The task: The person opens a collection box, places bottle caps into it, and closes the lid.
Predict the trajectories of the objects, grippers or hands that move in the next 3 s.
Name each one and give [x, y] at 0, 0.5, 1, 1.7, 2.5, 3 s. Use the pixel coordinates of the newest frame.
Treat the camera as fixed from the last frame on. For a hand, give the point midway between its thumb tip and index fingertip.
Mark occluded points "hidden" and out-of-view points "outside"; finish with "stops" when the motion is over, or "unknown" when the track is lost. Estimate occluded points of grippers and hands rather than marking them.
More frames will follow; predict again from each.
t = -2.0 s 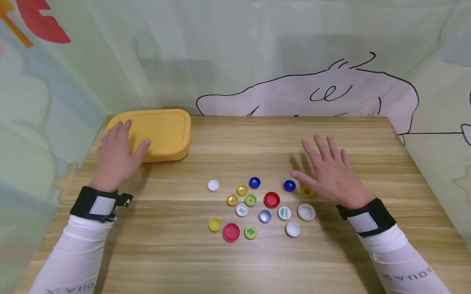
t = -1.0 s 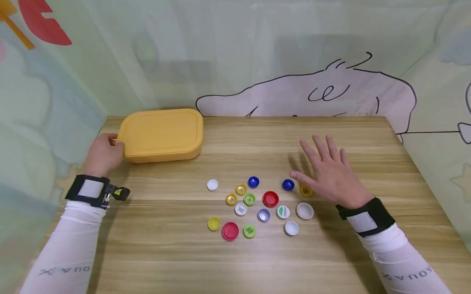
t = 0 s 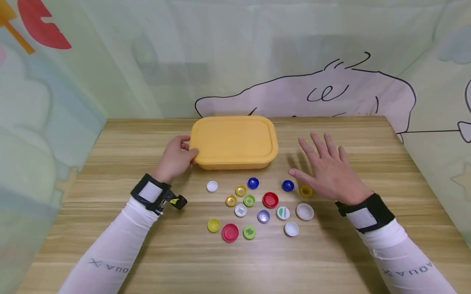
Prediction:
yellow plastic box: [235, 162] [251, 166] stops
yellow box lid: [234, 140] [251, 145] [250, 145] [250, 145] [250, 144] [253, 137]
left hand: [200, 144] [215, 147] [216, 147] [215, 147] [214, 146] [215, 142]

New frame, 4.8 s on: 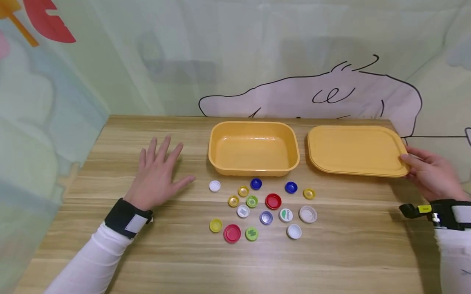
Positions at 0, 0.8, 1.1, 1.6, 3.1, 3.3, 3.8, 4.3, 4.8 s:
yellow box lid: [358, 150] [348, 155] stops
light green bottle cap: [252, 234] [252, 234] [252, 234] [252, 234] [252, 234] [252, 234] [252, 233] [254, 209] [250, 159]
left hand: [194, 160] [192, 164] [191, 164] [191, 164] [250, 230] [253, 233] [251, 232] [256, 210] [253, 161]
right hand: [406, 148] [396, 158] [396, 160] [396, 157] [260, 228] [259, 233] [257, 235] [260, 211] [254, 163]

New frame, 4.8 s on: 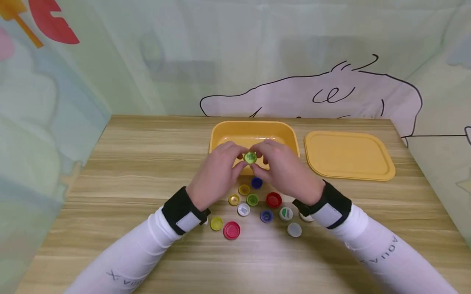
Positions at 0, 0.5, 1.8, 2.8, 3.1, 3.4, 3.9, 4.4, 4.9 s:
light green bottle cap: [250, 158] [245, 144] [238, 151] stops
small white bottle cap: [216, 185] [216, 185] [216, 185] [214, 186] [216, 186] [221, 180] [231, 155] [232, 153] [232, 162]
left hand: [253, 160] [248, 146] [229, 164] [219, 189] [220, 188] [225, 181] [233, 159] [234, 154] [234, 153]
right hand: [254, 162] [249, 147] [234, 172] [222, 186] [223, 188] [227, 183] [235, 160] [237, 157] [238, 156]

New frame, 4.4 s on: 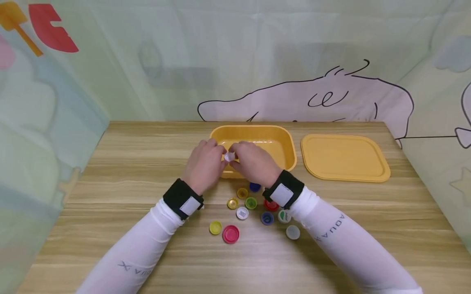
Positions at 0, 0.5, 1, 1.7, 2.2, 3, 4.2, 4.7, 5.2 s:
large red bottle cap: [230, 234] [230, 234] [230, 234] [230, 234] [230, 233] [234, 216] [249, 154] [246, 162] [246, 162]
left hand: [232, 158] [231, 157] [225, 162] [234, 219] [233, 235] [238, 219] [252, 156] [250, 156] [255, 154]
right hand: [235, 160] [236, 159] [237, 164] [241, 221] [239, 233] [241, 219] [253, 158] [254, 157] [258, 158]

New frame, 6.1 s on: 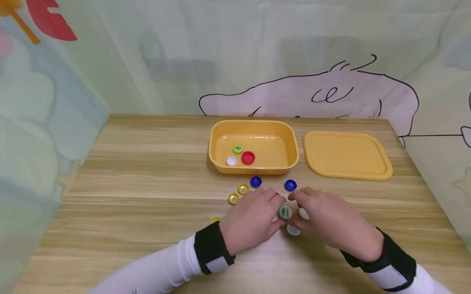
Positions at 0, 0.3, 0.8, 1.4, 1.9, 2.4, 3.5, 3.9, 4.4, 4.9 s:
white bottle cap: [294, 229] [294, 229] [294, 228] [289, 203] [276, 164] [267, 148] [264, 152] stops
left hand: [287, 213] [295, 226] [293, 226] [289, 204] [278, 167] [271, 150] [267, 148] [267, 158] [239, 188] [221, 222]
right hand: [292, 211] [297, 229] [297, 231] [291, 206] [279, 170] [271, 152] [273, 151] [271, 162] [244, 199] [226, 221]

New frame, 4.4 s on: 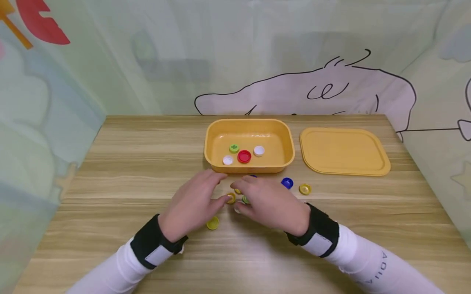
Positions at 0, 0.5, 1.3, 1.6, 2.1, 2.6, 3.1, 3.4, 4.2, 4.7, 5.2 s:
yellow bottle cap: [213, 223] [213, 223] [213, 219] [216, 204] [222, 153] [227, 135] [224, 143] stops
left hand: [234, 187] [217, 222] [217, 222] [219, 206] [226, 157] [230, 137] [226, 143] [226, 143] [253, 169] [277, 205] [283, 210]
right hand: [239, 198] [222, 221] [220, 221] [220, 206] [226, 158] [232, 138] [231, 143] [233, 144] [258, 168] [283, 201] [287, 213]

